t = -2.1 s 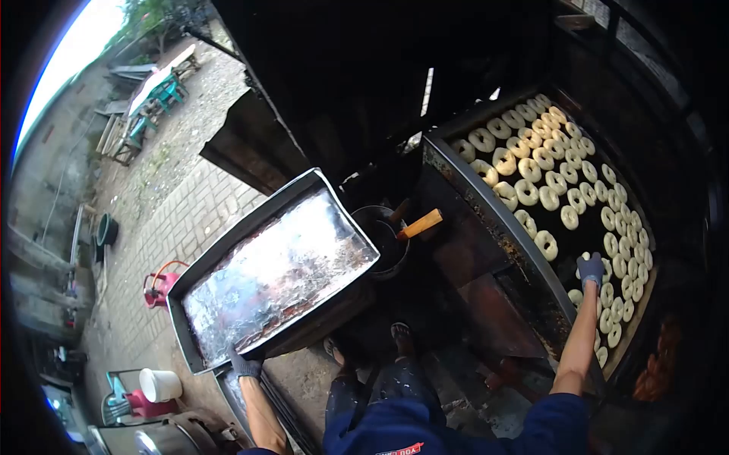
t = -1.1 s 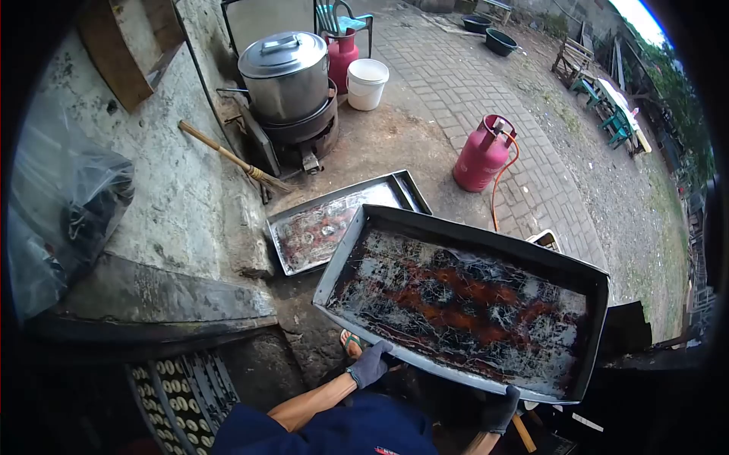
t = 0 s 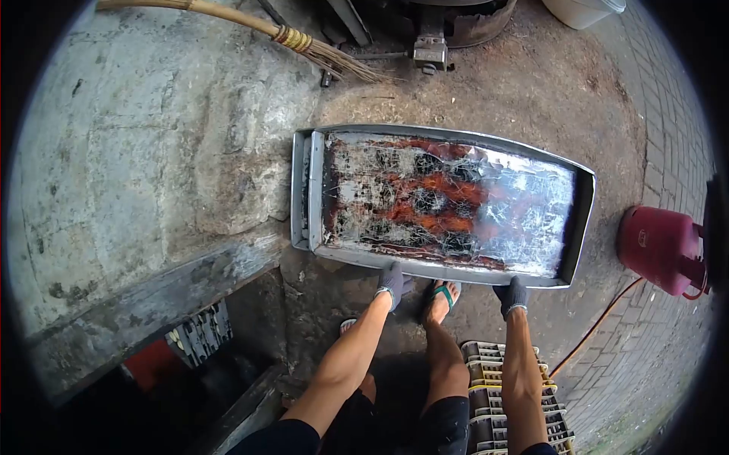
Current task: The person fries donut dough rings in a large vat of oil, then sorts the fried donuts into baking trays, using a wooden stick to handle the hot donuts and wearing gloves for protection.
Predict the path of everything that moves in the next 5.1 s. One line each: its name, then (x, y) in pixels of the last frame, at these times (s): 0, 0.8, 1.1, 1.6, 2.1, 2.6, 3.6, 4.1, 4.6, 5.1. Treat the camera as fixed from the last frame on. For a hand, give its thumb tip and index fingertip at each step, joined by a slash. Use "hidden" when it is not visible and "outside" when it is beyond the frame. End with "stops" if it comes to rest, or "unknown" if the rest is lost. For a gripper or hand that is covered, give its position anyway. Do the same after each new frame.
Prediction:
rust-stained metal baking tray: (450, 207) (439, 201) (449, 208) (473, 214) (578, 328) outside outside outside stops
shiny metal baking tray: (433, 202) (433, 202) (433, 202) (449, 214) (528, 293) outside outside outside stops
left hand: (399, 257)/(401, 262) (317, 207)/(310, 209) (342, 230)/(314, 233) (387, 262)/(389, 260) (385, 347)/(392, 336) outside outside outside unknown
right hand: (514, 271)/(508, 269) (462, 227)/(479, 197) (480, 240)/(490, 225) (457, 285)/(460, 277) (510, 357)/(515, 343) outside outside outside outside outside

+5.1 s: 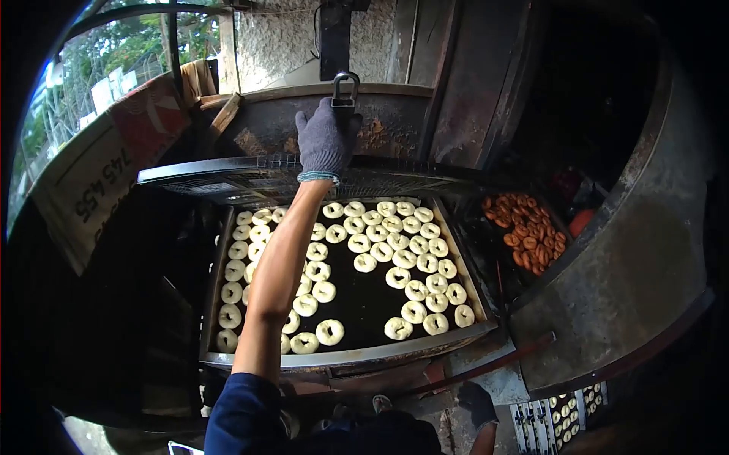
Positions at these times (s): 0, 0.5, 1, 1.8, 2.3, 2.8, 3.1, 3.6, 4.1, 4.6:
hinged wire mesh fryer lid: (325, 182) (329, 272) (327, 271) (332, 273) (334, 270) (333, 269) (334, 271) stops
left hand: (354, 121)/(339, 111) (359, 348)/(366, 338) (355, 363)/(348, 352) (356, 361)/(357, 380) (357, 361)/(369, 378) (367, 356)/(374, 370) (368, 357)/(375, 370) (366, 360)/(373, 373) (368, 363)/(371, 376) (371, 365)/(372, 376)
right hand: (467, 385)/(462, 383) (355, 360)/(351, 366) (357, 381)/(353, 380) (359, 386)/(355, 384) (384, 394)/(388, 400) (392, 391)/(396, 395) (386, 392)/(391, 395) (391, 396)/(396, 397) (394, 397)/(400, 397) (400, 398)/(407, 401)

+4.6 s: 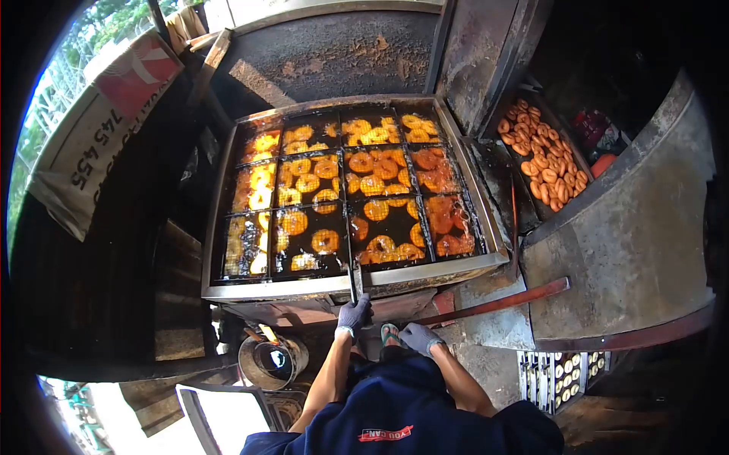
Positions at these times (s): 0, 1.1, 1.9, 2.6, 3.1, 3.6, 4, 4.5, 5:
rust-stained metal baking tray: (226, 421) (226, 421) (226, 421) (226, 421) (226, 421) (226, 421) (226, 421) (226, 421) outside
shiny metal baking tray: (223, 424) (223, 424) (223, 424) (223, 424) (223, 424) (223, 424) (223, 424) (223, 424) outside
long reddish wooden stick: (490, 307) (536, 199) (336, 100) outside outside (335, 114) stops
left hand: (367, 293)/(370, 306) (367, 293)/(372, 308) (367, 293)/(372, 306) (368, 293)/(372, 305) (369, 294)/(373, 305) (348, 298)/(358, 318) (295, 410)/(315, 405) outside outside

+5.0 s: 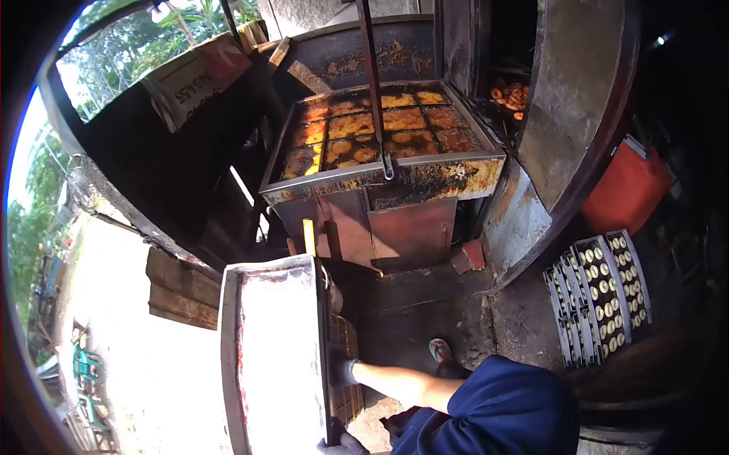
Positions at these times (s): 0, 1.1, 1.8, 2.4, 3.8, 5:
rust-stained metal baking tray: (277, 358) (563, 350) (669, 271) (666, 242) (644, 132) (635, 120)
shiny metal baking tray: (275, 363) (510, 356) (627, 293) (643, 257) (634, 141) (632, 129)
left hand: (319, 438)/(322, 430) (477, 429)/(487, 417) (615, 327)/(618, 322) (642, 298)/(638, 285) (623, 143)/(622, 139) (623, 130)/(620, 127)
right hand: (324, 352)/(318, 364) (520, 391)/(523, 377) unknown

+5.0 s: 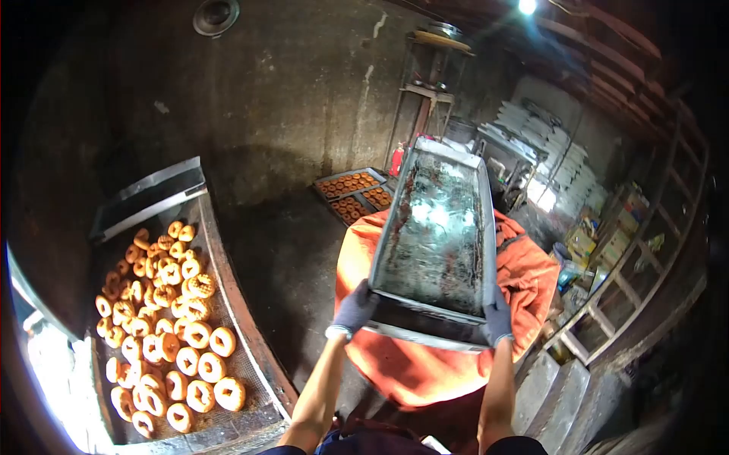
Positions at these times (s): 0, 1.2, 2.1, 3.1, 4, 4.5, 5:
rust-stained metal baking tray: (435, 227) (338, 204) stops
shiny metal baking tray: (432, 248) (345, 222) stops
fried donut: hidden hidden (185, 227) (195, 186) stops
fried donut: hidden (201, 187) (173, 236) (196, 188) stops
fried donut: hidden hidden hidden (175, 199) (156, 233) (162, 184) (176, 196)
fried donut: hidden (165, 243) (165, 243) (165, 243) (141, 240) (162, 176) (190, 173)
left hand: (377, 296)/(372, 282) (283, 210)/(287, 204) (181, 227)/(180, 226) (190, 185)/(181, 184) (165, 235)/(153, 242) (159, 187)/(152, 191) (168, 234)/(164, 237)
right hand: (487, 306)/(493, 287) (469, 186)/(472, 171) (182, 233)/(162, 230) (186, 168)/(179, 169) (140, 236)/(129, 242) (163, 172)/(156, 175) (164, 176)/(154, 179)

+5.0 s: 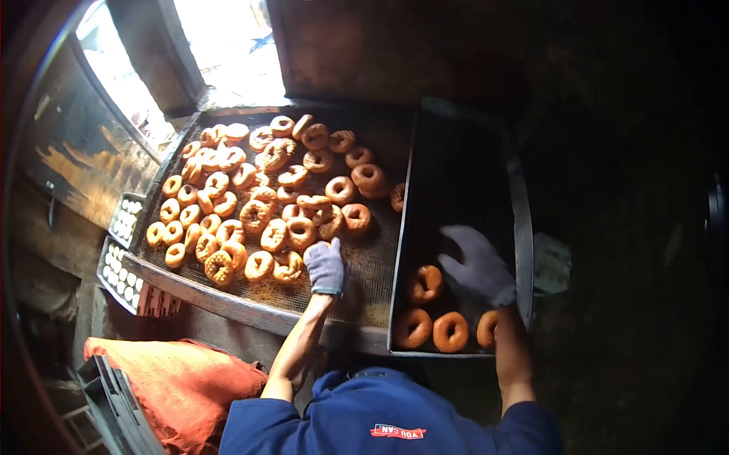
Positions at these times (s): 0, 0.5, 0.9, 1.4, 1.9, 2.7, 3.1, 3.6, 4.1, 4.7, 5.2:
fried donut: (322, 255) (318, 254) (434, 241) (463, 279) stops
fried donut: (400, 197) (390, 216) (478, 250) (496, 289) (496, 289) (496, 289) (496, 289) (496, 289) (496, 289) (496, 289) hidden
fried donut: (357, 217) (357, 217) (357, 217) (357, 217) (352, 208) (468, 244) (468, 244) (468, 244) (468, 244) (468, 244) hidden
fried donut: hidden hidden hidden hidden hidden (316, 203) (317, 192) (425, 236) stops
fried donut: (339, 190) (339, 190) (339, 190) (339, 190) (339, 190) (339, 190) (334, 171) (495, 239) (500, 245) stops
fried donut: (367, 176) (367, 176) (367, 176) (367, 176) (367, 176) (367, 176) (367, 176) (367, 176) (361, 174) (500, 209) (492, 205)
left hand: (340, 249)/(341, 241) (303, 250)/(310, 237) (430, 246)/(435, 225) (371, 256)/(366, 234) (320, 238)/(300, 200) (320, 207)/(327, 197) (319, 205)/(318, 185) (435, 211)/(433, 202) (318, 222)/(311, 207) (475, 185)/(479, 176) (373, 181)/(366, 172)
right hand: (445, 260)/(449, 230) (371, 218)/(380, 205) (487, 233)/(477, 225) (473, 245)/(475, 233) (354, 227)/(360, 190) (369, 201)/(365, 180) (344, 189)/(338, 157) (493, 251)/(497, 225) (354, 184)/(361, 161) (497, 209)/(501, 200) (384, 159)/(391, 141)

